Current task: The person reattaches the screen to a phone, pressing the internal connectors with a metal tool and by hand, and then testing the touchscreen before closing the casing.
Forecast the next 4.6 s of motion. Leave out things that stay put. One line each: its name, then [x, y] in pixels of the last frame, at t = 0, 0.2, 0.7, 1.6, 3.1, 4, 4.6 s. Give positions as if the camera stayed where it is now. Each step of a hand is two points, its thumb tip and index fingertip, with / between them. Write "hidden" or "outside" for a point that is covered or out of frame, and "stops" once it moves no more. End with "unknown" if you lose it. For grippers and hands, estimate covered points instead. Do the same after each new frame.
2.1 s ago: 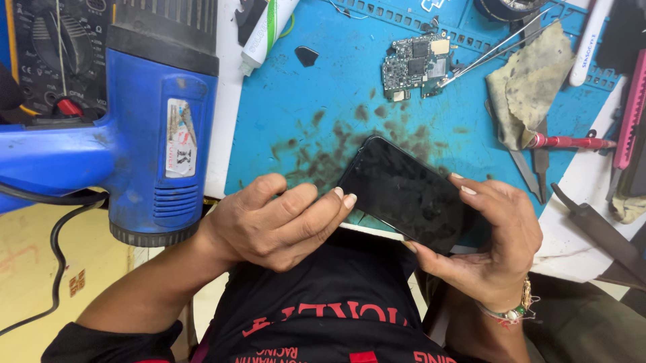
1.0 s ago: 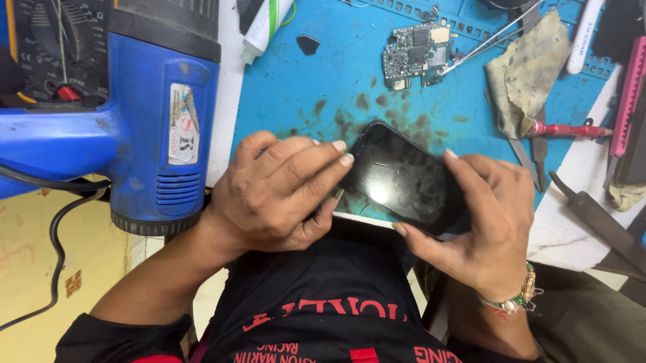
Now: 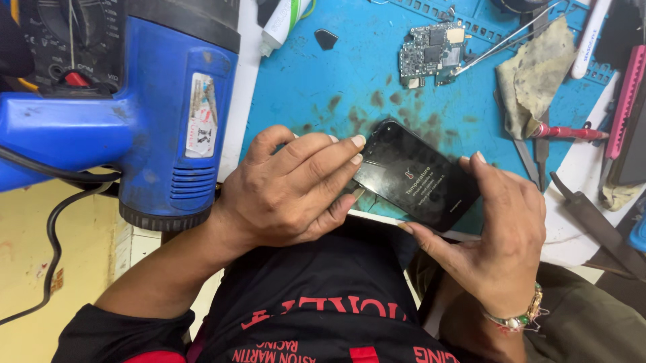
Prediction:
left hand: [354, 193]/[353, 158] [357, 192]/[358, 169] [351, 194]/[360, 178] [353, 202]/[362, 185] [358, 221]/[363, 178] stops
right hand: [409, 225]/[476, 151] [418, 225]/[486, 162] [421, 217]/[486, 163] [418, 218]/[491, 162] [418, 212]/[480, 168] [423, 219]/[482, 199] [417, 217]/[487, 182]

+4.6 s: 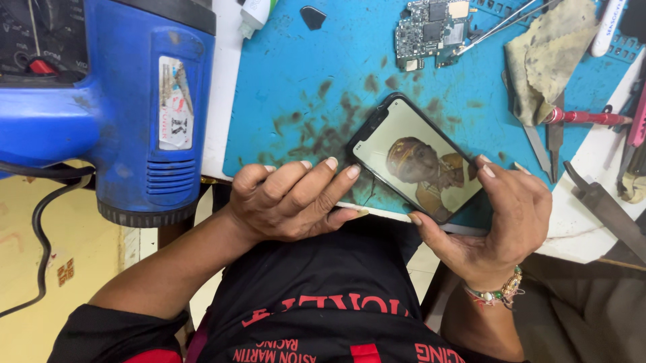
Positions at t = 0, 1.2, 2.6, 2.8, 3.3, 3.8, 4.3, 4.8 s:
black smartphone: [416, 158] [419, 159] [417, 158] [416, 159] [416, 157] [415, 161] [377, 195] [374, 246]
left hand: [350, 209]/[351, 166] [351, 211]/[353, 166] [351, 214]/[353, 167] [351, 213]/[353, 168] [352, 215]/[352, 162] [355, 216]/[351, 167] [371, 266]/[336, 175] [353, 278]/[335, 224]
right hand: [413, 206]/[485, 167] [411, 205]/[483, 159] [411, 206]/[481, 163] [413, 208]/[480, 165] [413, 206]/[481, 166] [410, 217]/[483, 180] [360, 251]/[418, 225] [355, 284]/[398, 255]

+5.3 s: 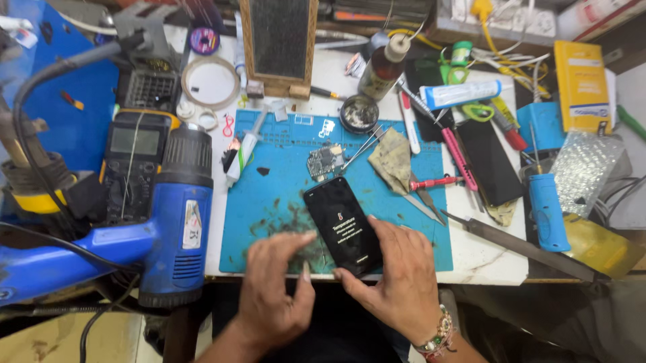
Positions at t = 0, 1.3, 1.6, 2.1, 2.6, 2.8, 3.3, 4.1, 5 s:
black smartphone: [344, 227] [372, 205] [367, 196] [374, 197] [375, 194] [371, 191] [367, 186] stops
left hand: [304, 273]/[306, 235] [348, 188]/[344, 164] [346, 173]/[343, 161] [341, 169]/[340, 149] [342, 172]/[343, 138] [341, 172]/[340, 141] [339, 177]/[337, 141] stops
right hand: [340, 272]/[374, 216] [434, 194]/[433, 174] [432, 215]/[464, 194] [404, 216]/[422, 209] [384, 211]/[391, 202] [374, 204]/[379, 197] [377, 211]/[369, 188] [387, 206]/[377, 185] [377, 213]/[367, 196]

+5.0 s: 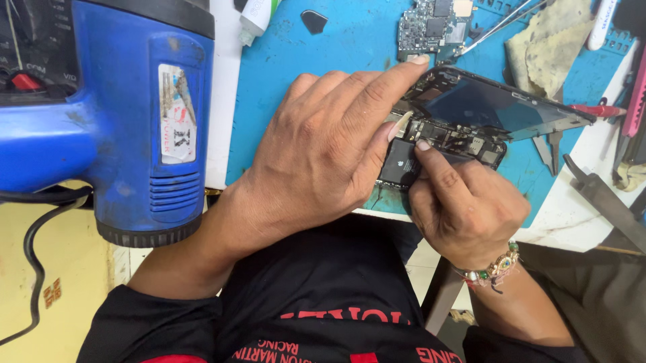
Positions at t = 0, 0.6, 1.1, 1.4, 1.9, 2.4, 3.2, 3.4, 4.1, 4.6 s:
black smartphone: [439, 143] [441, 142] [442, 143] [436, 148] [441, 150] [447, 149] [436, 160] stops
left hand: [391, 124]/[414, 58] [390, 126]/[411, 56] [392, 125]/[410, 60] [388, 125]/[410, 62] [387, 123]/[424, 62] [427, 148]/[417, 79] [373, 206]/[374, 190] [361, 206]/[367, 192] [357, 203]/[375, 188] [356, 199]/[374, 182]
right hand: [428, 173]/[423, 149] [436, 171]/[430, 146] [435, 178]/[424, 168] [469, 180]/[471, 169] [537, 154]/[620, 126] [535, 158]/[603, 137] [446, 205]/[492, 176] [434, 203]/[499, 149] [429, 199]/[489, 146] [428, 198]/[492, 142]

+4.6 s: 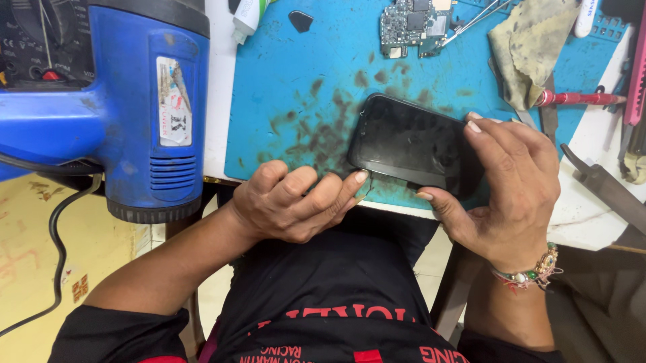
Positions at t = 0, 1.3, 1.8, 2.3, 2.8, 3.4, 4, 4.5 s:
black smartphone: [417, 146] [417, 146] [418, 148] [406, 145] [413, 148] [414, 147] [401, 141] [396, 134]
left hand: [347, 189]/[361, 171] [349, 193]/[362, 171] [348, 192]/[364, 171] [343, 194]/[358, 170] [341, 197]/[357, 171] [342, 194]/[359, 170] [345, 197]/[345, 186] [347, 198]/[344, 185]
right hand: [416, 186]/[471, 127] [414, 184]/[475, 130] [415, 184]/[472, 130] [399, 181]/[407, 91] [402, 190]/[444, 103] [394, 182]/[446, 107] [376, 169]/[404, 78] [367, 164]/[433, 37]

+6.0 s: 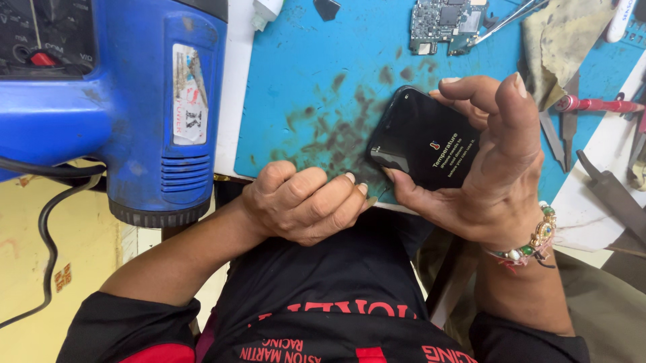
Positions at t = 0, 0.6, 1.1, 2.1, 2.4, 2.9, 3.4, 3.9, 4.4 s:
black smartphone: [431, 141] [429, 140] [430, 142] [436, 197] [427, 199] stops
left hand: [359, 196]/[362, 185] [360, 195]/[362, 184] [358, 196]/[362, 183] [385, 228]/[441, 142] [380, 220]/[418, 152] stops
right hand: [389, 166]/[515, 59] [388, 167]/[497, 68] [390, 167]/[477, 85] [422, 221]/[492, 171] [420, 219]/[489, 194] [419, 221]/[487, 191] [419, 220]/[487, 189] [418, 220]/[488, 184] [419, 220]/[485, 183]

